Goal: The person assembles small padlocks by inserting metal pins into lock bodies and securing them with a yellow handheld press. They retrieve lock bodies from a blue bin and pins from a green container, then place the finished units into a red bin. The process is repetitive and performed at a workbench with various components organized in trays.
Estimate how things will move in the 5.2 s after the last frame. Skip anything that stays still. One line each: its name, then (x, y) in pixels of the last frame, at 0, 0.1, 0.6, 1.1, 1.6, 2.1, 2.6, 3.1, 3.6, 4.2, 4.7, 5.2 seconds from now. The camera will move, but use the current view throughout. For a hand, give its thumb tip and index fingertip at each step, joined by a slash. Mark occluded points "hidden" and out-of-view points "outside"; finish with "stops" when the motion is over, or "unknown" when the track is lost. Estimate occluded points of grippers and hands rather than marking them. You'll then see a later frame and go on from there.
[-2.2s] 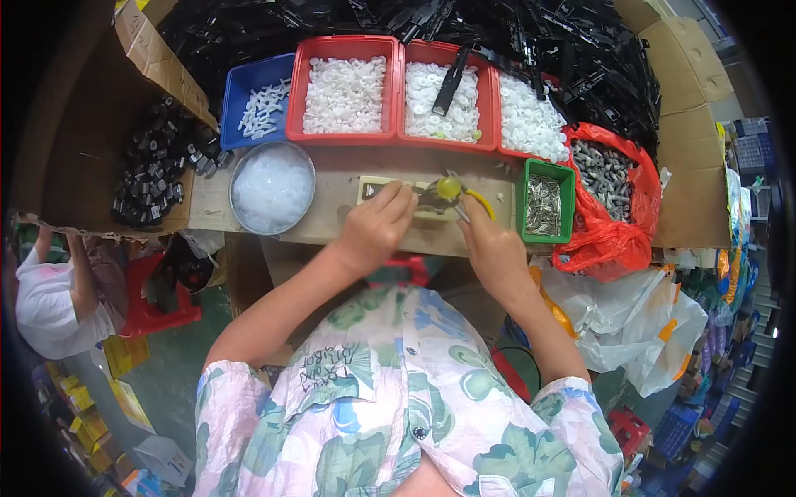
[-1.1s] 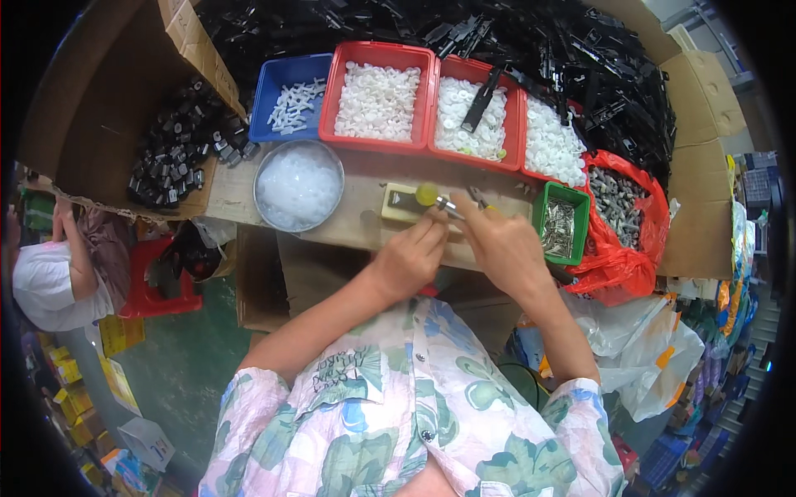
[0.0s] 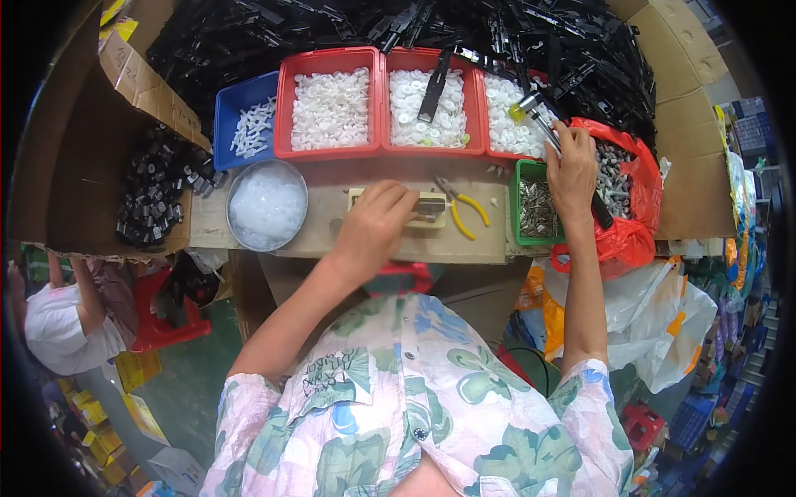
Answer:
yellow-handled pliers: (461, 206) (461, 206) (457, 201) (463, 222) (461, 251) (480, 261) (484, 248) (476, 262) (467, 248) (468, 261) (460, 258) (466, 209)
assembled black plastic lock body: (404, 204) (402, 203) (381, 220) (385, 238) (399, 245) (416, 268) (422, 263) (421, 262) (407, 245) (404, 277) (400, 251) (243, 314)
left hand: (406, 218)/(415, 193) (403, 222)/(411, 192) (399, 236)/(394, 208) (373, 213)/(405, 218) (418, 247)/(417, 232) (436, 284)/(435, 256) (434, 284)/(434, 248) (433, 279)/(429, 249) (422, 255)/(416, 231) (423, 257)/(435, 277) (414, 259)/(419, 258) (254, 314)/(245, 313)
right hand: (552, 143)/(558, 128) (536, 158)/(546, 139) (469, 226)/(469, 215) (474, 247)/(463, 230) (469, 263)/(467, 255) (486, 265)/(491, 260) (490, 258)/(477, 224) (476, 275)/(475, 263) (474, 272)/(469, 252) (477, 278)/(473, 264) (469, 278)/(465, 262) (480, 227)/(480, 220)

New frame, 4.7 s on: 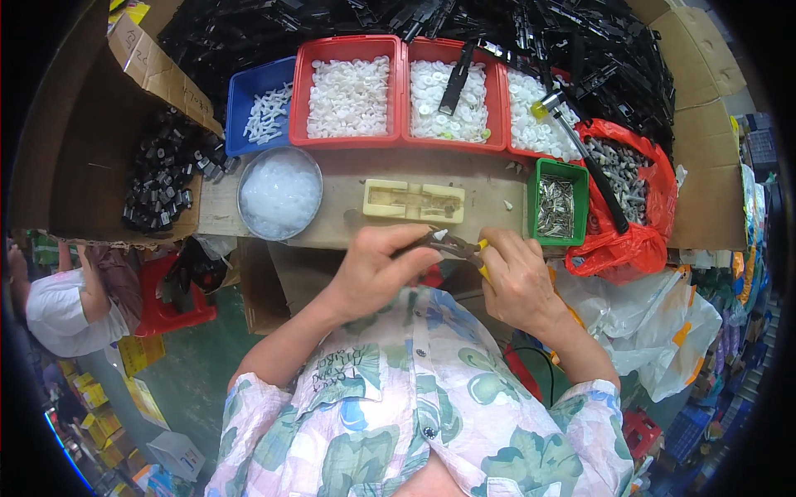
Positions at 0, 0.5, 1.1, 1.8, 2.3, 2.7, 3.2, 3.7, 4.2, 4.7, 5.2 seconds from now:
yellow-handled pliers: (478, 255) (483, 206) (481, 190) (490, 196) stops
assembled black plastic lock body: (418, 245) (250, 302) hidden hidden hidden hidden hidden hidden hidden hidden hidden
long black plastic lock body: hidden hidden (500, 53) (470, 16) (441, 143) (405, 199) stops
small black and silver block: hidden hidden hidden (222, 191) (201, 197) (283, 213) (355, 206) (374, 192) (385, 196) stops
left hand: (432, 254)/(436, 253) (262, 302)/(252, 301) (223, 183)/(215, 165) (232, 197)/(223, 183) (210, 204)/(206, 184) (284, 214)/(278, 201) (355, 196)/(349, 191) (366, 183)/(362, 183) (377, 191)/(372, 188) (362, 175)/(358, 163) (353, 111)/(353, 109)
right hand: (485, 276)/(482, 259) (497, 225)/(497, 218) (485, 210)/(495, 198) (456, 17)/(460, 1) (475, 158)/(451, 132) (448, 201)/(417, 186) (446, 208)/(418, 187) (390, 207)/(388, 187) (393, 206)/(394, 189) (548, 206)/(552, 197) (563, 208)/(563, 204)

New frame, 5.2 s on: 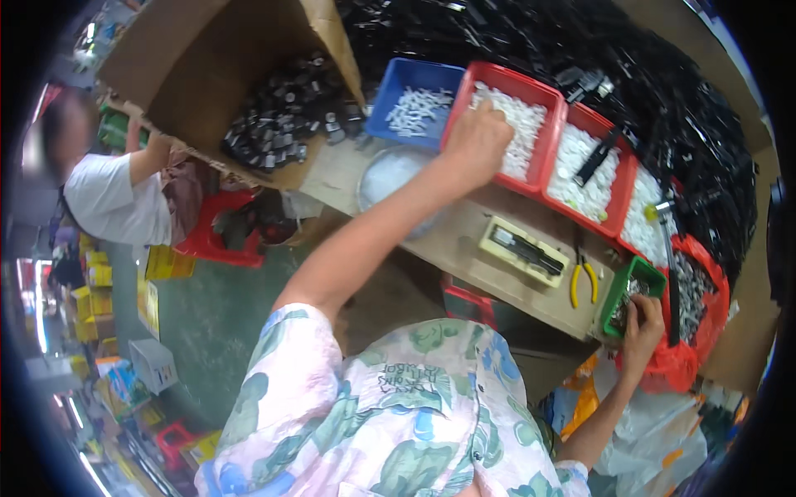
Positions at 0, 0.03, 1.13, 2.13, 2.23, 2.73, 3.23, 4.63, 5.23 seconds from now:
small white plastic gear: hidden hidden (543, 246) (520, 249) (518, 246) (505, 237) (506, 237) (512, 241) (512, 241)
small white plastic gear: hidden hidden hidden hidden hidden hidden hidden (575, 214) (564, 238)
left hand: (494, 144)/(494, 141) (498, 143)/(497, 141) (534, 244)/(531, 241) (507, 263)/(515, 236) (499, 260)/(510, 234) (494, 264)/(509, 248) (499, 264)/(509, 248) (571, 207)/(569, 206) (564, 237)/(560, 238)
right hand: (634, 304)/(635, 299) (636, 304)/(637, 298) (550, 260)/(555, 253) (528, 258)/(531, 251) (525, 252)/(529, 246) (521, 246)/(525, 240) (535, 251)/(536, 242) (598, 258)/(601, 251) (569, 250)/(573, 243)

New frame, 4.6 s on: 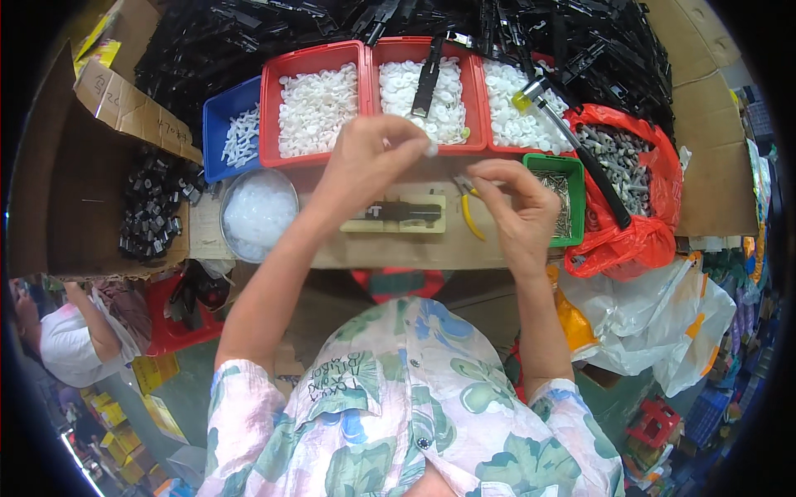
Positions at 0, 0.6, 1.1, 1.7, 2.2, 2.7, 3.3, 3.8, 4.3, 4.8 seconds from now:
small white plastic gear: (430, 149) (425, 181) (419, 192) (396, 216) (382, 212) (382, 211) hidden hidden hidden hidden
left hand: (421, 145)/(421, 144) (424, 179)/(426, 182) (409, 186)/(417, 196) (398, 228)/(395, 199) (384, 245)/(384, 225) (387, 247)/(390, 225) (463, 172)/(465, 159) (550, 158)/(557, 156) (548, 143)/(550, 143) (522, 116)/(519, 106)
right hand: (477, 182)/(477, 174) (436, 190)/(435, 181) (430, 202)/(433, 191) (411, 217)/(410, 210) (400, 216)/(400, 209) (405, 219)/(407, 207) (545, 211)/(549, 207) (550, 209)/(552, 200) (542, 209)/(542, 200) (543, 202)/(543, 199)

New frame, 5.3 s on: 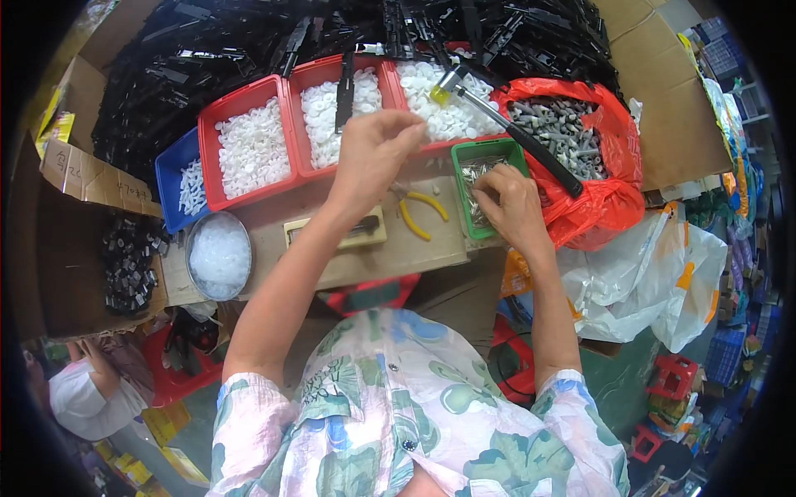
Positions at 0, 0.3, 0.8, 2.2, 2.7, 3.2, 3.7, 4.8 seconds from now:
small white plastic gear: (425, 125) (409, 186) (434, 203) (399, 216) (357, 225) (341, 230) stops
thin metal pin: hidden (476, 192) (458, 208) (403, 213) (360, 228) (342, 233) (337, 232) hidden
left hand: (423, 127)/(423, 129) (402, 184)/(407, 183) (426, 202)/(431, 201) (385, 220)/(391, 212) (351, 249)/(338, 218) (344, 254)/(328, 221) (338, 265)/(333, 243) (343, 262)/(340, 237)
right hand: (481, 193)/(483, 190) (484, 194)/(485, 189) (464, 213)/(464, 209) (407, 217)/(411, 212) (369, 231)/(367, 221) (352, 237)/(348, 229) (351, 229)/(346, 222) (351, 231)/(344, 221)

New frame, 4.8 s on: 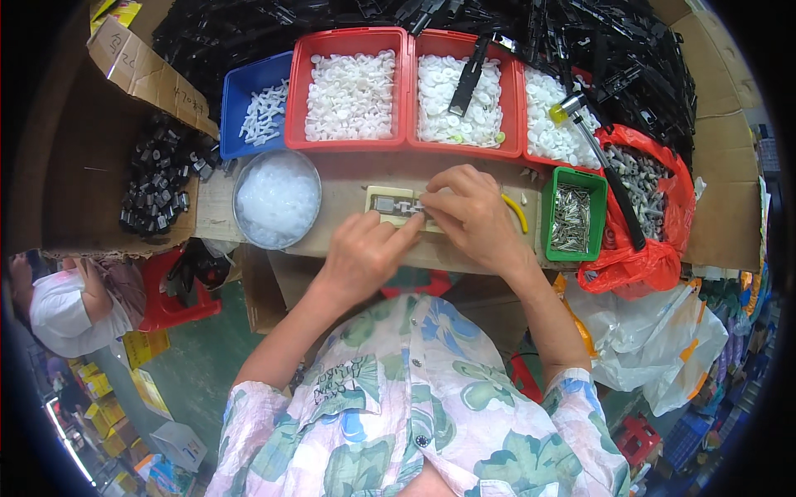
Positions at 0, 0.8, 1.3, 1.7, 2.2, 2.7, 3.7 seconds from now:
left hand: (411, 242)/(420, 217) (407, 242)/(418, 217) (405, 236)/(415, 216) (406, 241)/(416, 217) (270, 130)/(271, 119) (268, 113)/(267, 97) (290, 163)/(288, 155)
right hand: (435, 214)/(432, 203) (435, 213)/(430, 202) (437, 223)/(424, 205) (625, 182)/(626, 170) (646, 180)/(647, 164) (648, 188)/(649, 170) (625, 188)/(625, 169)

